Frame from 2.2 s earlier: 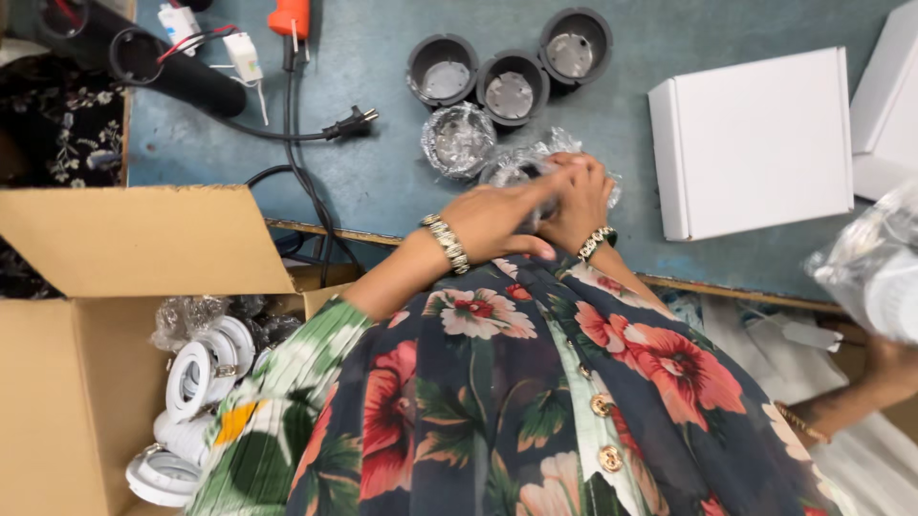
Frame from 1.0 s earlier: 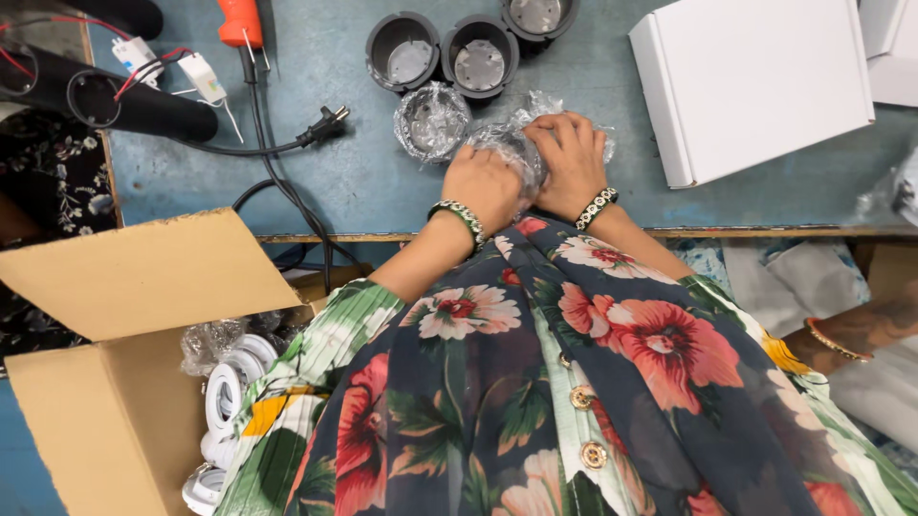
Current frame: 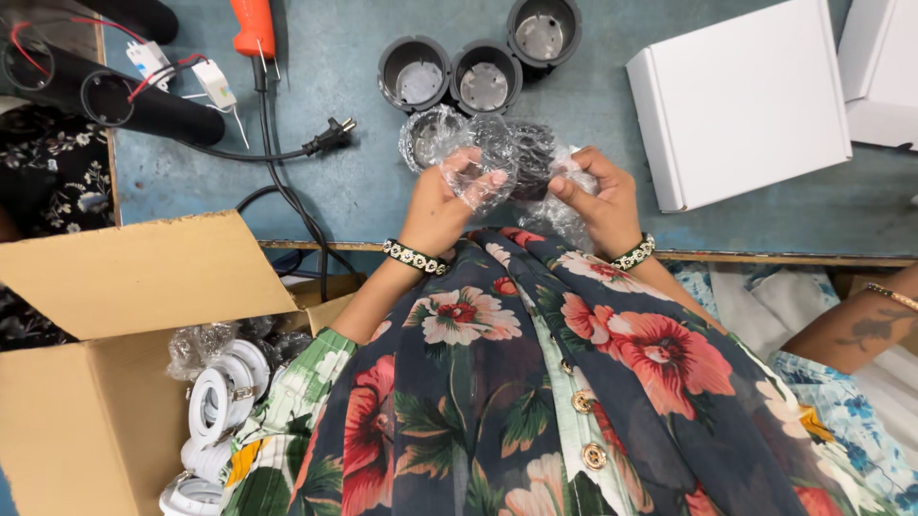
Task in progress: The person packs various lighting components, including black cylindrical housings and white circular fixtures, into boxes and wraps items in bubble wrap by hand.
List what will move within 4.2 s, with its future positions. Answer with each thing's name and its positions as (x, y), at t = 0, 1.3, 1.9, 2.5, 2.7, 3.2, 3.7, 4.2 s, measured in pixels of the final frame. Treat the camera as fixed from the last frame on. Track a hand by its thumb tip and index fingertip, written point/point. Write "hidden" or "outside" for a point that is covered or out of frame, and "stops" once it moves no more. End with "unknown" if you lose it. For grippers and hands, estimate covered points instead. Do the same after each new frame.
black cylindrical housing: (522, 158) outside stops
black cylindrical housing: (432, 140) (432, 140) (522, 186) (586, 160) (563, 167) (539, 197) (518, 195) (503, 180)
clear bubble wrap: (531, 179) (588, 193) (608, 182) (559, 226) (546, 233) (509, 237) (513, 236) (537, 208)
left hand: (499, 181)/(488, 163) (449, 131)/(441, 119) (528, 152)/(505, 146) (503, 163)/(489, 156) (463, 157)/(437, 143) (495, 177)/(507, 180) (493, 197)/(502, 184) (493, 204)/(482, 191)
right hand: (551, 183)/(560, 176) (568, 206)/(587, 204) (535, 210)/(545, 157) (622, 195)/(563, 163) (592, 197)/(547, 172) (550, 236)/(552, 176) (538, 236)/(543, 154) (555, 164)/(554, 160)

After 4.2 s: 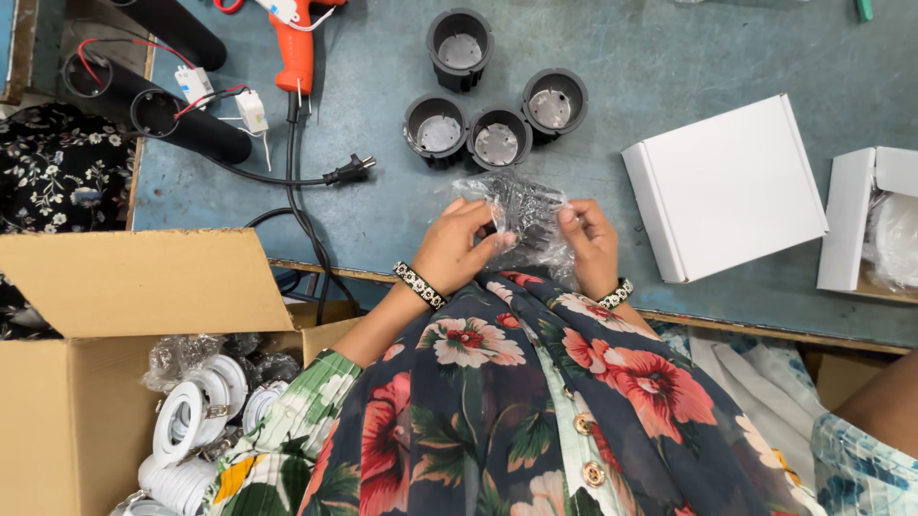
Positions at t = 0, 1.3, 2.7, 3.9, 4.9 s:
black cylindrical housing: (525, 218) (500, 31) (472, 94) stops
clear bubble wrap: (542, 252) (592, 243) (535, 248) (547, 219) (529, 257)
left hand: (510, 239)/(500, 226) (543, 79)/(552, 49) (504, 267)/(517, 229) (512, 226)/(524, 204) (523, 223)/(524, 210)
right hand: (565, 216)/(563, 213) (593, 249)/(610, 244) (557, 263)/(556, 238) (552, 249)/(551, 228) (520, 283)/(519, 226)

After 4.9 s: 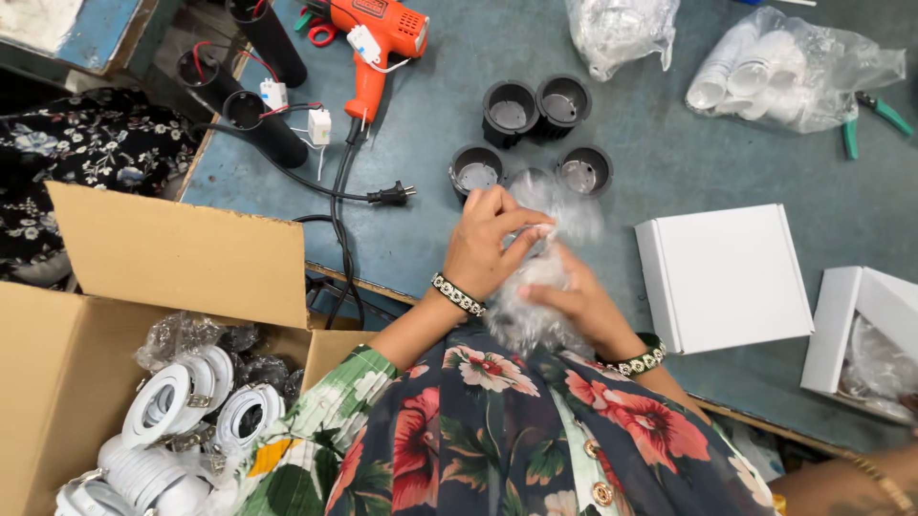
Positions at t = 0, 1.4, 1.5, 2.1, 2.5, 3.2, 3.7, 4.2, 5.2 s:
clear bubble wrap: (539, 265) (564, 207) (566, 206) (537, 187) (510, 189) (509, 274) (535, 257) (529, 273) (537, 280)
left hand: (540, 230)/(542, 219) (562, 265)/(569, 252) (568, 273)/(574, 249) (513, 251)/(538, 228) (497, 225)/(495, 221) (485, 265)/(486, 247) (530, 291)/(536, 265) (514, 264)/(509, 240) (526, 280)/(522, 260)
right hand: (527, 289)/(531, 239) (559, 214)/(546, 187) (572, 213)/(551, 191) (584, 213)/(547, 186) (542, 243)/(535, 217) (531, 277)/(522, 254) (532, 278)/(548, 245) (549, 275)/(558, 245) (539, 284)/(532, 272)

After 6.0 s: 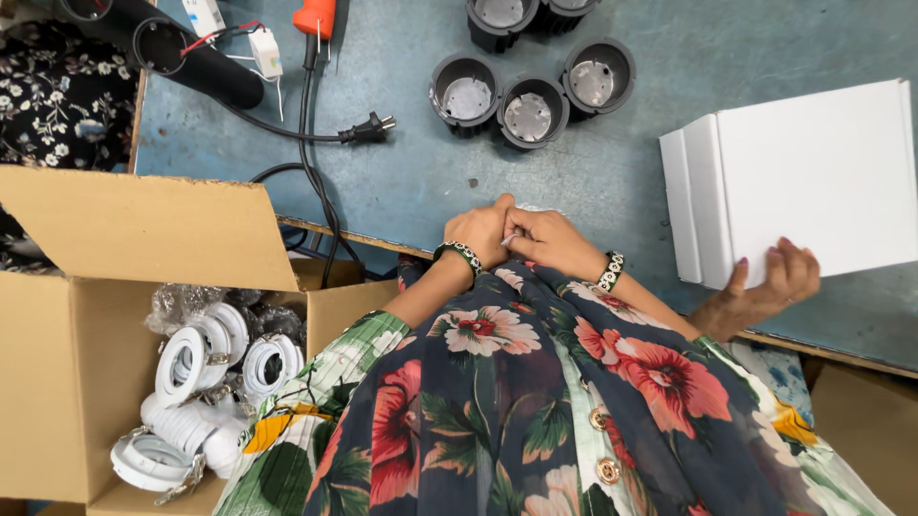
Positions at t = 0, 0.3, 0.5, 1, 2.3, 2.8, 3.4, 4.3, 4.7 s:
clear bubble wrap: (516, 226) (519, 224) (514, 232) (526, 246) (528, 234) (539, 206) stops
white ring fixture with spring clips: (179, 365) (179, 365) (179, 365) (179, 365) (179, 365) (179, 365) (220, 332) (253, 344) (327, 348)
left hand: (509, 242)/(503, 212) (509, 237)/(506, 210) (510, 233)/(508, 209) (515, 232)/(514, 209) (354, 398)/(328, 398) (368, 400)/(344, 384) (258, 337)/(223, 329) (251, 351)/(265, 350) (325, 341)/(332, 340)
right hand: (508, 242)/(512, 237) (512, 237)/(516, 234) (516, 231)/(523, 232) (523, 227)/(528, 230) (513, 249)/(521, 222) (500, 266)/(522, 216) (519, 243)/(533, 203) stops

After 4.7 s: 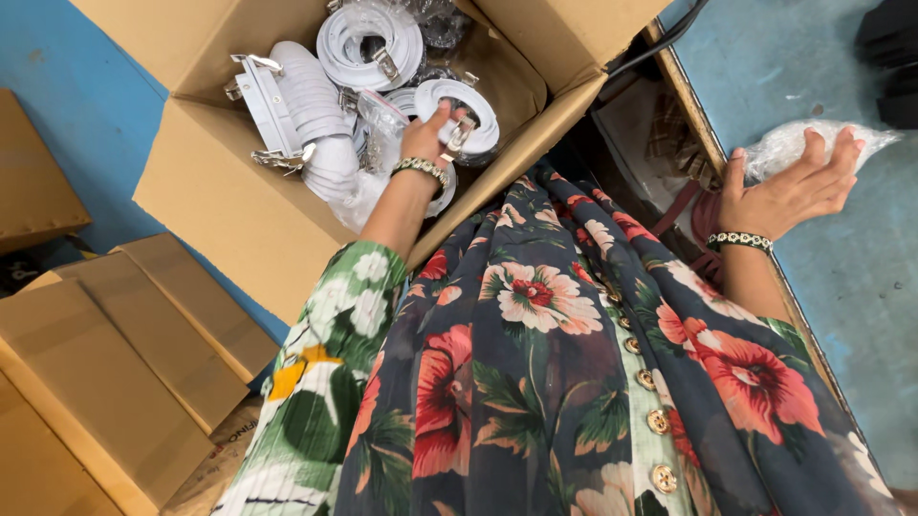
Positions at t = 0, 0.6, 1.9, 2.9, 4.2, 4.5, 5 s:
white ring fixture with spring clips: (456, 118) (515, 70) (515, 70) (515, 70) (515, 70) (514, 73) (517, 64)
white ring fixture with spring clips: (367, 47) (367, 47) outside (191, 54) (407, 187) (419, 180) (419, 180)
left hand: (446, 99)/(451, 102) (490, 41)/(481, 22) (413, 15)/(382, 25) (248, 90)/(245, 70) (419, 195)/(413, 190) (538, 81)/(528, 90) (519, 47)/(524, 60)
right hand: (739, 166)/(807, 138) (746, 164)/(818, 130) (746, 165)/(820, 136) (772, 160)/(854, 128) (768, 171)/(849, 138) stops

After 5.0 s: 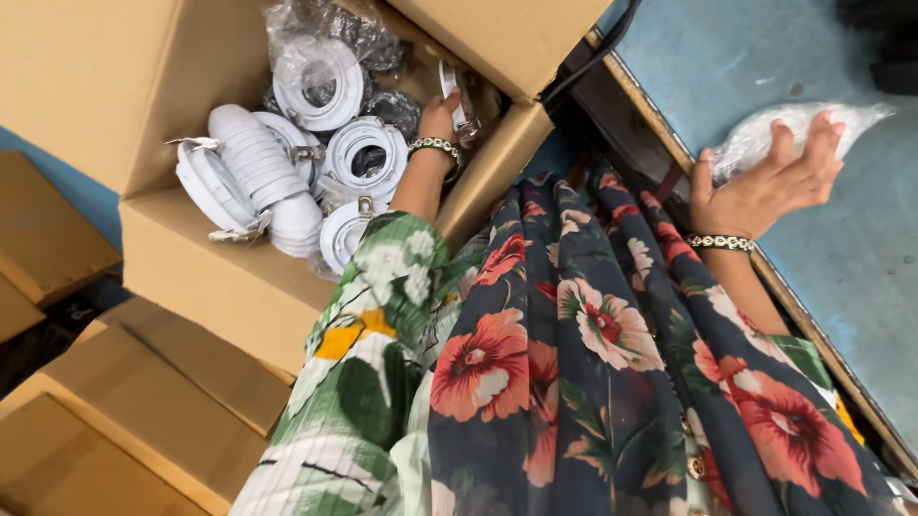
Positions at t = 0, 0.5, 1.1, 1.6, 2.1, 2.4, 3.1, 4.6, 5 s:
clear bubble wrap: (789, 136) (789, 136) (789, 136) (789, 136) (789, 136) (800, 147) (811, 306) (893, 408) (902, 412)
white ring fixture with spring clips: (456, 100) (334, 81) (318, 90) (295, 104) stops
bubble-wrapped black housing: (379, 49) (379, 49) (379, 49) (401, 82) (412, 79) (412, 115) (843, 316) outside outside
left hand: (456, 82)/(465, 93) (337, 90)/(345, 82) (362, 115)/(338, 89) (404, 96)/(397, 79) (409, 66)/(406, 60) (396, 96)/(381, 81) (844, 274)/(861, 221) outside outside
right hand: (712, 166)/(775, 129) (718, 160)/(777, 117) (730, 147)/(792, 105) (717, 147)/(787, 112) (727, 168)/(798, 134) (727, 172)/(797, 147) (875, 299)/(890, 250) outside outside

